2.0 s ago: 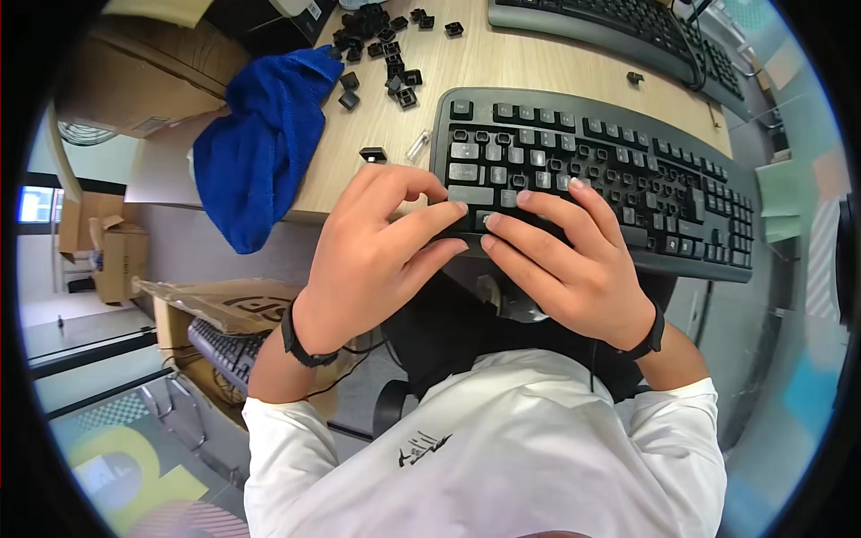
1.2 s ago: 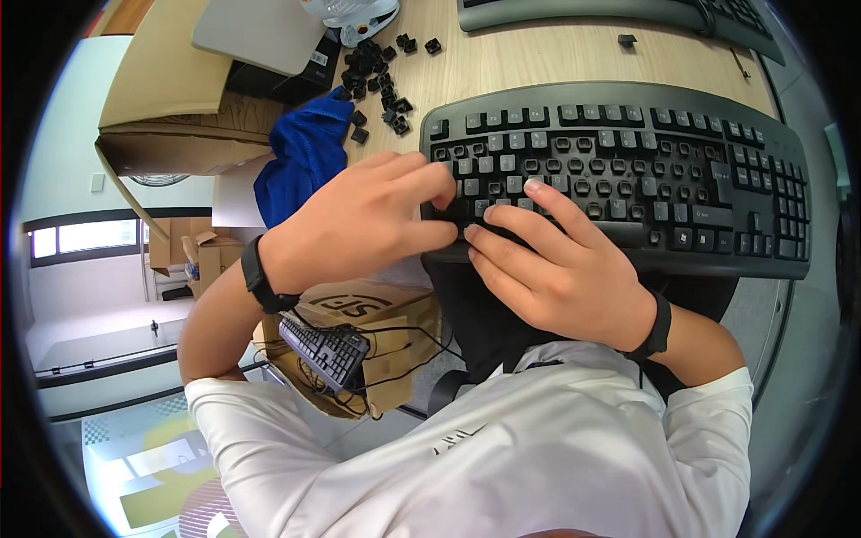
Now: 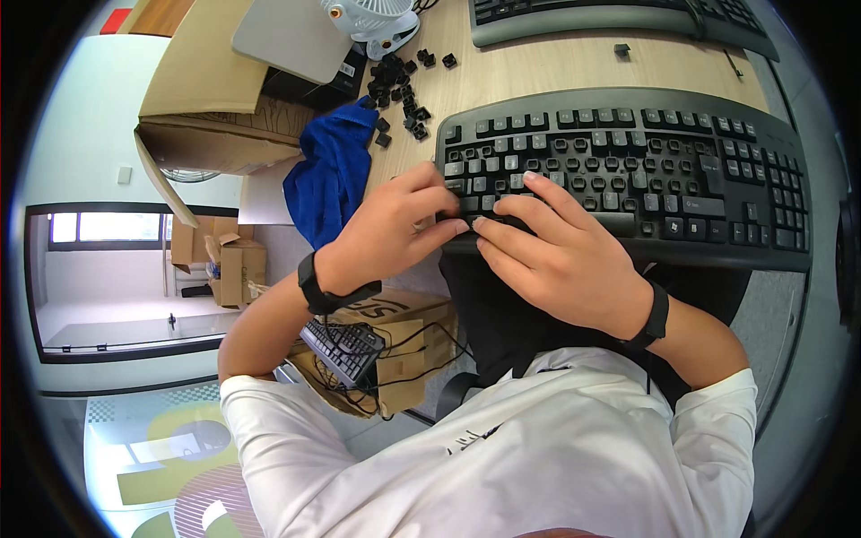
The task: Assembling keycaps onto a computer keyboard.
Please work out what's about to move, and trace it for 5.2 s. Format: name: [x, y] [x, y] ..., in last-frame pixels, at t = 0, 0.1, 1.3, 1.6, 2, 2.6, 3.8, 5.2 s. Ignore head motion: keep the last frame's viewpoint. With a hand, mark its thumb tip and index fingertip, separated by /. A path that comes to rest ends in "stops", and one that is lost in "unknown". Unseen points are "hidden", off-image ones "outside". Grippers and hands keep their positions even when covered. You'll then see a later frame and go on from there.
left hand: [454, 235]/[456, 218] [451, 236]/[451, 217] [468, 246]/[479, 219] [463, 243]/[481, 220] [449, 247]/[476, 231] [450, 238]/[442, 219] [445, 244]/[456, 222] [468, 173]/[458, 164]
right hand: [510, 256]/[499, 242] [510, 256]/[499, 242] [559, 243]/[559, 227] [555, 251]/[542, 213] [552, 246]/[531, 199] [547, 244]/[530, 177] [543, 242]/[502, 200] [540, 241]/[511, 201]

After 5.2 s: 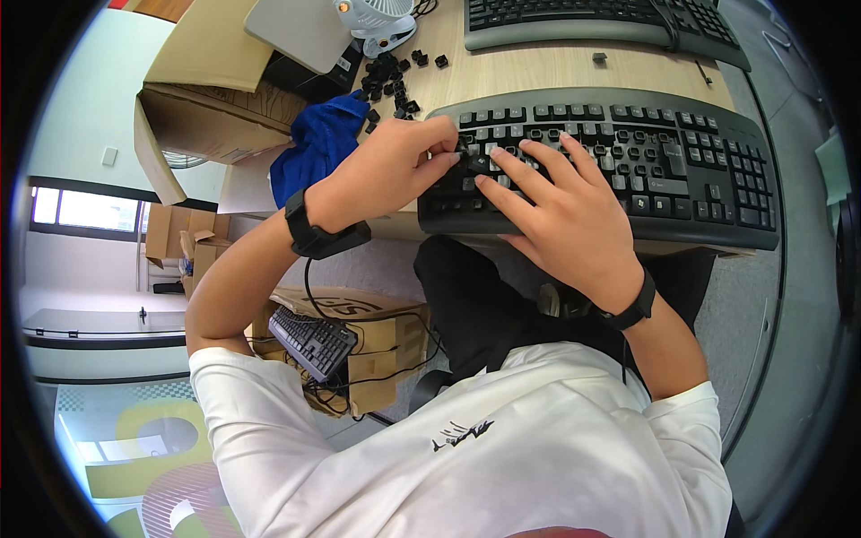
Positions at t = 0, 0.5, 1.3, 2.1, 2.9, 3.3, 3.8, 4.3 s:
black modifier keycap: hidden [525, 193] hidden [627, 194] [630, 194] [629, 198] [632, 194] [647, 197]
left hand: [453, 159]/[444, 151] [508, 207]/[500, 198] [538, 259]/[565, 233] [420, 493]/[484, 451] [520, 446]/[458, 471] [514, 389]/[526, 356] [449, 234]/[442, 215] [456, 228]/[454, 211]
right hand: [517, 225]/[492, 184] [522, 228]/[518, 167] [579, 242]/[586, 204] [640, 206]/[630, 180] [642, 203]/[634, 182] [642, 211]/[631, 189] [645, 206]/[636, 185] [661, 202]/[655, 184]

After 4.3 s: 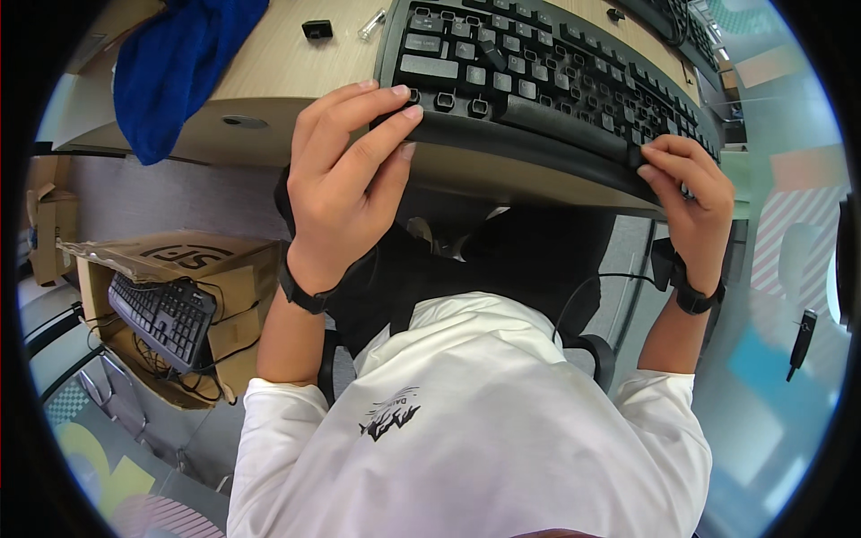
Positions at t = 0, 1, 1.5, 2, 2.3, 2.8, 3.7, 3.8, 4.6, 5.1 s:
wide black keycap: [318, 30] [318, 30] [318, 30] [318, 30] [305, 45] [386, 95] [388, 100] [389, 99] [374, 99] [372, 99]
left hand: [396, 142]/[416, 114] [405, 151]/[421, 113] [390, 154]/[402, 114] [312, 43]/[303, 8] [320, 56]/[313, 29] [385, 128]/[370, 75] [378, 119]/[374, 99] [377, 118]/[375, 97] [367, 117]/[367, 90] [378, 139]/[371, 93]
right hand: [648, 167]/[651, 149] [637, 171]/[639, 155] [604, 191]/[639, 142] [597, 188]/[630, 154] [596, 190]/[631, 156] [596, 191]/[628, 152] [595, 186]/[624, 155] [595, 186]/[623, 156] [606, 188]/[624, 162] [609, 188]/[626, 161]

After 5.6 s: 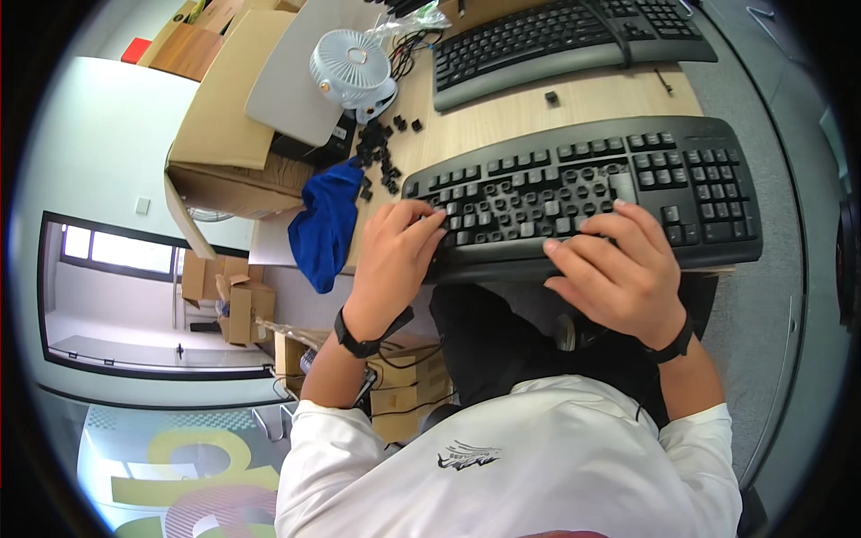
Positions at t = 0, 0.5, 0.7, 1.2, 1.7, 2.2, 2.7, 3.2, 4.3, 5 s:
black Windows-logo keycap: [441, 219] [412, 243] [411, 252] [428, 255] [432, 256] [431, 256] [430, 256] hidden [429, 252] [429, 252]
left hand: [438, 233]/[443, 212] [414, 255]/[414, 224] [413, 263]/[403, 222] [425, 267]/[424, 249] [430, 266]/[428, 258] [427, 270]/[427, 256] [439, 284]/[431, 262] [434, 280]/[429, 248] [346, 225]/[342, 214] [385, 189]/[389, 169]

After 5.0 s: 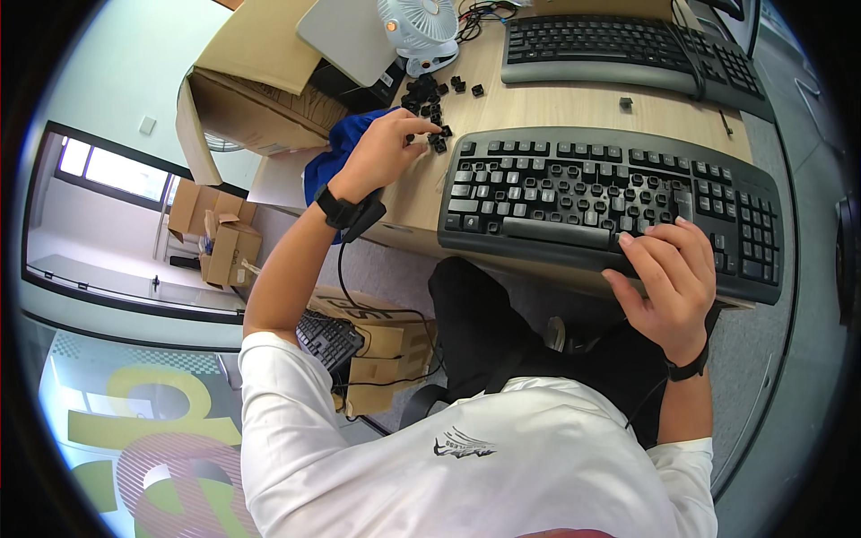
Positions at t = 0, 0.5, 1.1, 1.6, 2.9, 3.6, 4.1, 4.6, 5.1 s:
small black keycap: hidden [419, 140] [421, 147] [422, 151] [424, 157] [464, 163] [455, 160] [523, 286] [531, 323]
left hand: [425, 149]/[433, 129] [417, 151]/[415, 133] [415, 146]/[413, 131] [419, 157]/[416, 144] [424, 168]/[425, 152] [453, 168]/[458, 161] [447, 174]/[450, 152] [505, 290]/[504, 237] [511, 327]/[520, 277]
right hand: [616, 268]/[624, 240] [616, 268]/[622, 240] [617, 266]/[624, 241] [617, 266]/[624, 242] [617, 263]/[628, 240] [617, 264]/[625, 243] [617, 266]/[625, 246] [530, 303]/[523, 248] [557, 294]/[530, 292]

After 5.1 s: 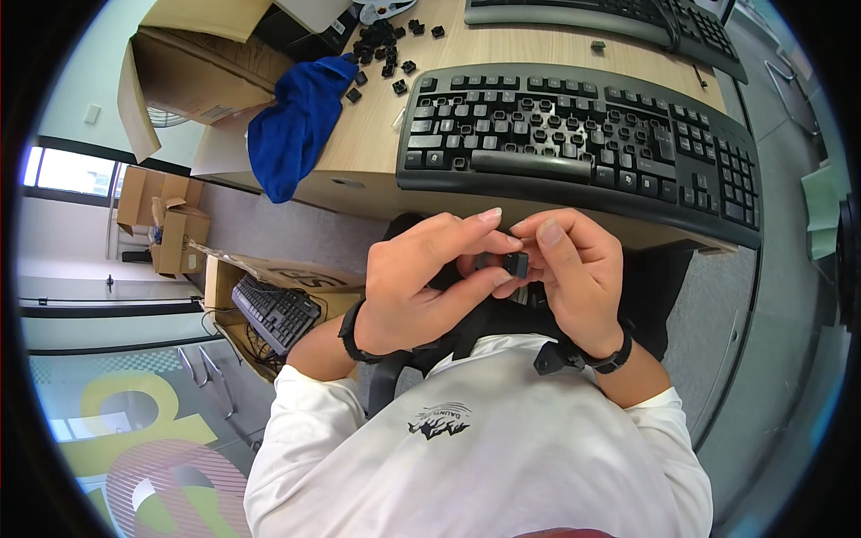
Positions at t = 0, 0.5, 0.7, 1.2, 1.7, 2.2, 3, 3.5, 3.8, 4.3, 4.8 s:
small black keycap: [515, 264] [522, 280] [526, 274] [527, 273] [539, 237] [526, 247] [425, 99] [416, 109] stops
left hand: [489, 272]/[503, 208] [503, 283]/[504, 212] [509, 282]/[510, 214] [511, 286]/[512, 202] [484, 251]/[498, 215] [512, 263]/[521, 230] [409, 107]/[416, 90] [403, 118]/[410, 108] [406, 117]/[405, 114] stops
right hand: [543, 229]/[510, 230] [537, 257]/[528, 241] [539, 271]/[533, 252] [543, 280]/[540, 263] [562, 233]/[531, 218] [539, 243]/[524, 229] [685, 193]/[703, 184] [688, 207]/[702, 192] [683, 212]/[700, 194] [671, 211]/[686, 197] [660, 209]/[676, 198]

